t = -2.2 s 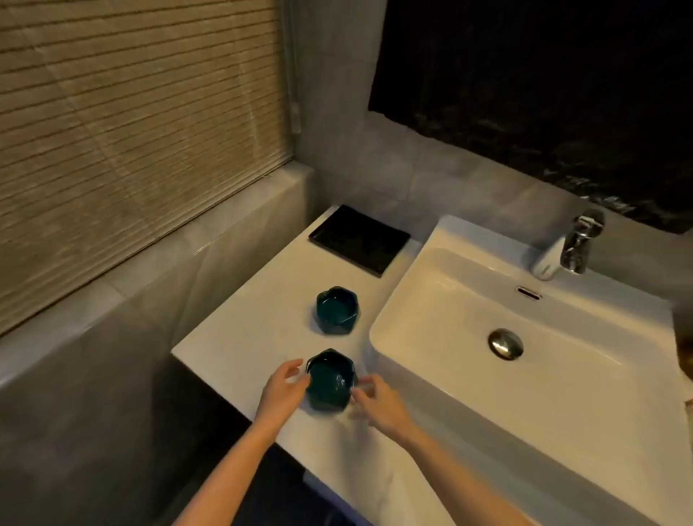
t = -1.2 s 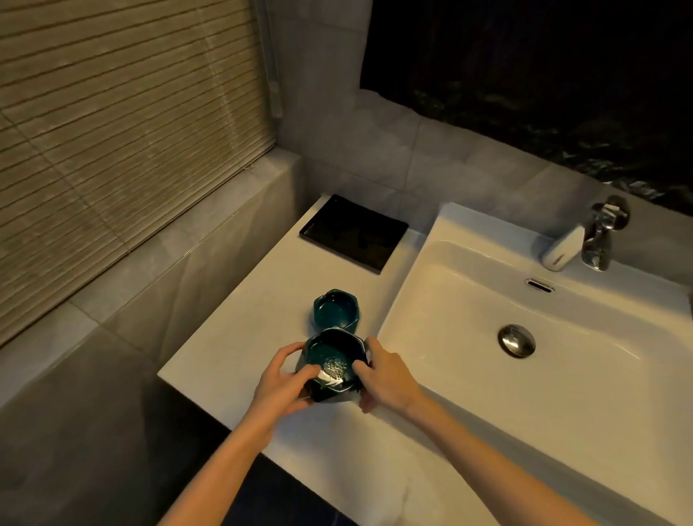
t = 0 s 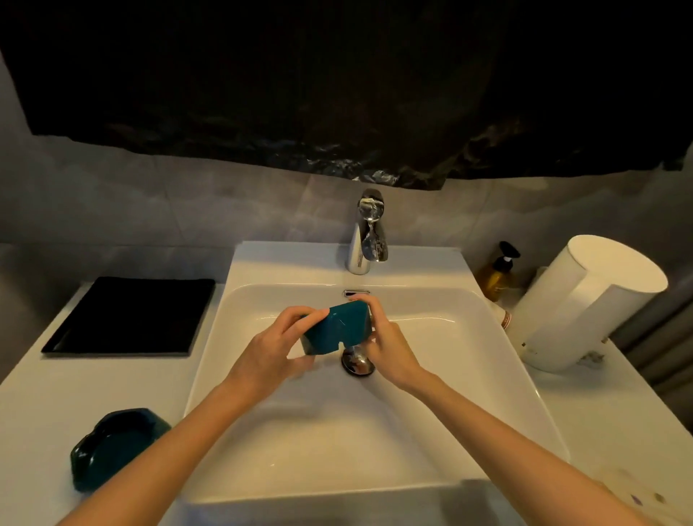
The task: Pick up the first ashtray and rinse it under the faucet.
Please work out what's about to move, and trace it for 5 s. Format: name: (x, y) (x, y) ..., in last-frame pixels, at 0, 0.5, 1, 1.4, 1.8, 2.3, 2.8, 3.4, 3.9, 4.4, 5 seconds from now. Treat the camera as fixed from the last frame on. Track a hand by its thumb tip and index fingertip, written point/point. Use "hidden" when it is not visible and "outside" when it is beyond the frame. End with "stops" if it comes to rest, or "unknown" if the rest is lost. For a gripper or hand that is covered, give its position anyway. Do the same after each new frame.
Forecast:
teal hexagonal ashtray: (338, 328) (340, 319) (350, 309) (372, 288) (365, 280) (373, 287) (359, 297) (367, 308) (364, 309) (365, 311) (362, 305)
chrome faucet handle: (371, 203) (371, 203) (371, 203) (373, 204) (372, 191) stops
left hand: (314, 361)/(325, 307) (325, 322)/(323, 289) (333, 309)/(328, 288) (360, 287)/(353, 270) (352, 281)/(346, 264) (355, 285)/(356, 271) (346, 291)/(347, 281) (355, 299)/(359, 282) (353, 298)/(355, 280) (352, 299)/(355, 279) (348, 294)/(350, 269)
right hand: (352, 337)/(350, 295) (361, 322)/(355, 302) (398, 288)/(390, 280) (381, 223)/(377, 202) (370, 204)/(368, 191) (371, 198)/(369, 185) (369, 332)/(366, 309) (352, 339)/(346, 299) (354, 338)/(348, 305) (354, 341)/(350, 301) (367, 330)/(353, 320)

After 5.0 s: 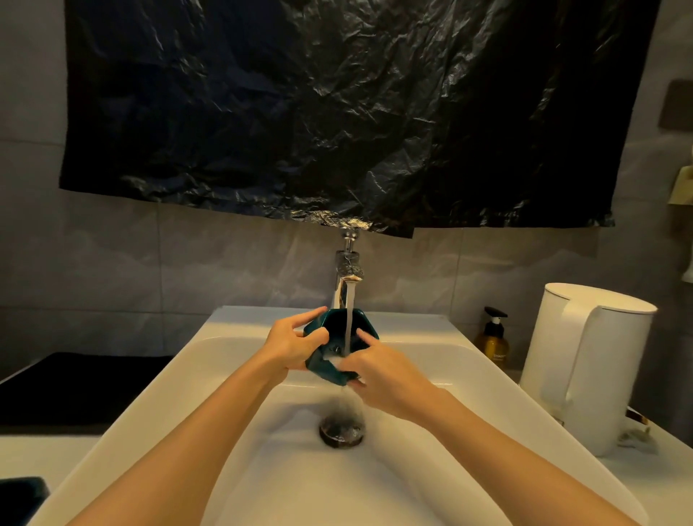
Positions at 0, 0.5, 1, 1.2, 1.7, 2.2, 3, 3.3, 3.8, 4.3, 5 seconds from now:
teal hexagonal ashtray: (341, 346) (343, 352) (344, 348) (341, 347) (338, 340) (340, 342) (343, 347) (350, 354) (344, 365) (342, 365) (346, 353)
left hand: (326, 330)/(328, 308) (330, 334)/(336, 315) (329, 333)/(331, 315) (331, 334)/(334, 317) (326, 325)/(325, 300) (326, 328)/(322, 308) (333, 331)/(329, 313) (335, 342)/(339, 332) (334, 351)/(338, 355) (332, 349)/(337, 350) (341, 350)/(352, 307)
right hand: (348, 374)/(332, 365) (340, 388)/(318, 350) (335, 385)/(319, 342) (337, 380)/(333, 328) (348, 366)/(339, 358) (326, 373)/(319, 359) (331, 380)/(323, 333) (333, 390)/(329, 348) (331, 403)/(331, 371) (331, 406)/(327, 363) (370, 355)/(364, 343)

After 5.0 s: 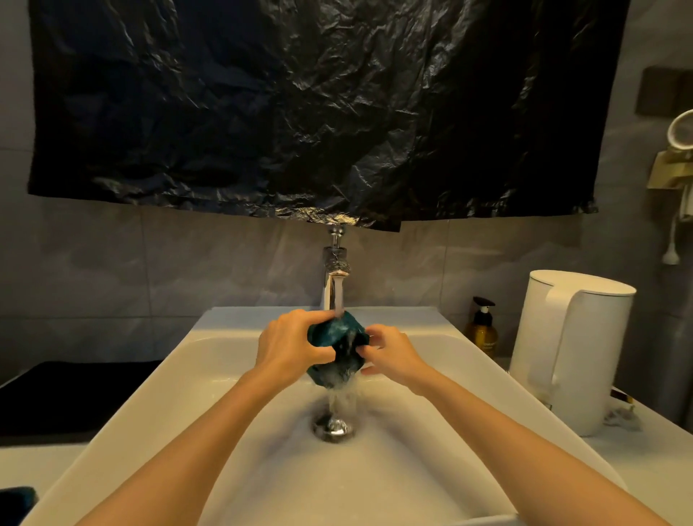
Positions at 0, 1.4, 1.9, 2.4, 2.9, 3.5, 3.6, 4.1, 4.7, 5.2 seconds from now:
teal hexagonal ashtray: (337, 348) (322, 336) (317, 348) (323, 361) (323, 367) (321, 366) (321, 371) (321, 366) (328, 353) (324, 364)
left hand: (331, 345)/(340, 302) (306, 318)/(304, 294) (307, 324)/(308, 312) (314, 330)/(320, 327) (316, 333)/(325, 325) (315, 338)/(326, 326) (315, 343)/(328, 329) (316, 339)/(329, 328) (324, 340)/(321, 318) (316, 342)/(331, 328)
right hand: (361, 348)/(355, 337) (349, 358)/(326, 349) (340, 338)/(334, 344) (345, 348)/(343, 357) (349, 369)/(339, 360) (334, 380)/(325, 363) (345, 365)/(340, 369) (348, 351)/(346, 360) (332, 359)/(325, 351) (347, 364)/(345, 359)

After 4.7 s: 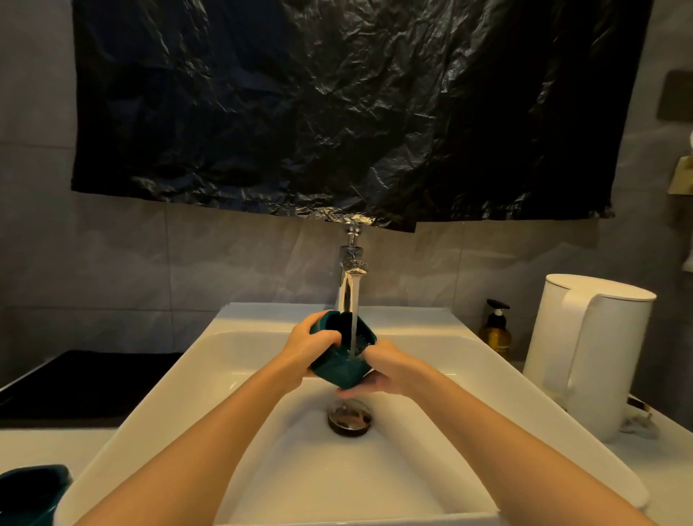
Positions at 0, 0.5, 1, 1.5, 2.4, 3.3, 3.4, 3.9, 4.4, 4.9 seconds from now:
teal hexagonal ashtray: (343, 349) (339, 360) (340, 367) (334, 373) (337, 365) (335, 373) (337, 369) (337, 368) (341, 368) (338, 362)
left hand: (340, 337)/(337, 316) (332, 338)/(347, 325) (334, 346)/(348, 342) (331, 352)/(331, 351) (329, 351)/(337, 348) (337, 348)/(332, 351) (341, 346)/(337, 346) (332, 344)/(337, 336) (339, 340)/(347, 328) (319, 354)/(342, 323)
right hand: (348, 355)/(340, 348) (362, 361)/(359, 356) (359, 358)/(354, 358) (348, 363)/(350, 365) (361, 362)/(357, 361) (357, 373)/(344, 362) (352, 374)/(343, 363) (348, 387)/(340, 371) (364, 362)/(351, 356) (356, 381)/(344, 361)

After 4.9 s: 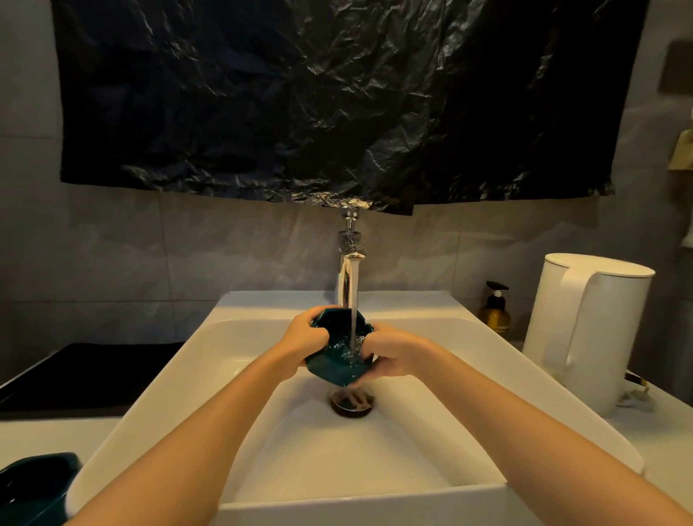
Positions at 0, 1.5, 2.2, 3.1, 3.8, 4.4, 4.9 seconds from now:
teal hexagonal ashtray: (339, 346) (331, 346) (346, 331) (342, 344) (340, 347) (362, 351) (360, 349)
left hand: (320, 339)/(342, 308) (325, 318)/(338, 309) (335, 326)/(338, 298) (327, 320)/(340, 306) (327, 327)/(338, 317) (365, 350)/(350, 344) (370, 348)/(350, 335)
right hand: (358, 364)/(345, 345) (348, 348)/(337, 349) (351, 350)/(342, 342) (363, 328)/(358, 330) (353, 319)/(349, 332) (368, 326)/(357, 334) (365, 324)/(351, 319)

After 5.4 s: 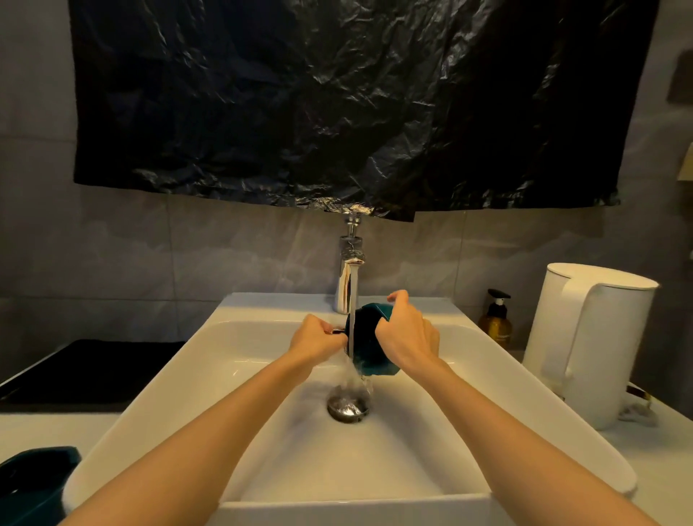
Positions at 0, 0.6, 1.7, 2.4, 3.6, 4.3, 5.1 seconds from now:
teal hexagonal ashtray: (371, 339) (344, 321) (359, 336) (364, 332) (356, 327) (360, 326) (367, 329)
left hand: (346, 335)/(339, 333) (340, 297)/(347, 302) (346, 284)/(363, 304) (362, 300)/(368, 306) (353, 294)/(363, 297) (351, 289)/(362, 293) (369, 306)/(377, 311)
right hand: (386, 318)/(389, 301) (336, 340)/(353, 303) (355, 296)/(341, 309) (368, 296)/(348, 326) (351, 291)/(352, 286) (354, 289)/(355, 282) (361, 292)/(351, 317)

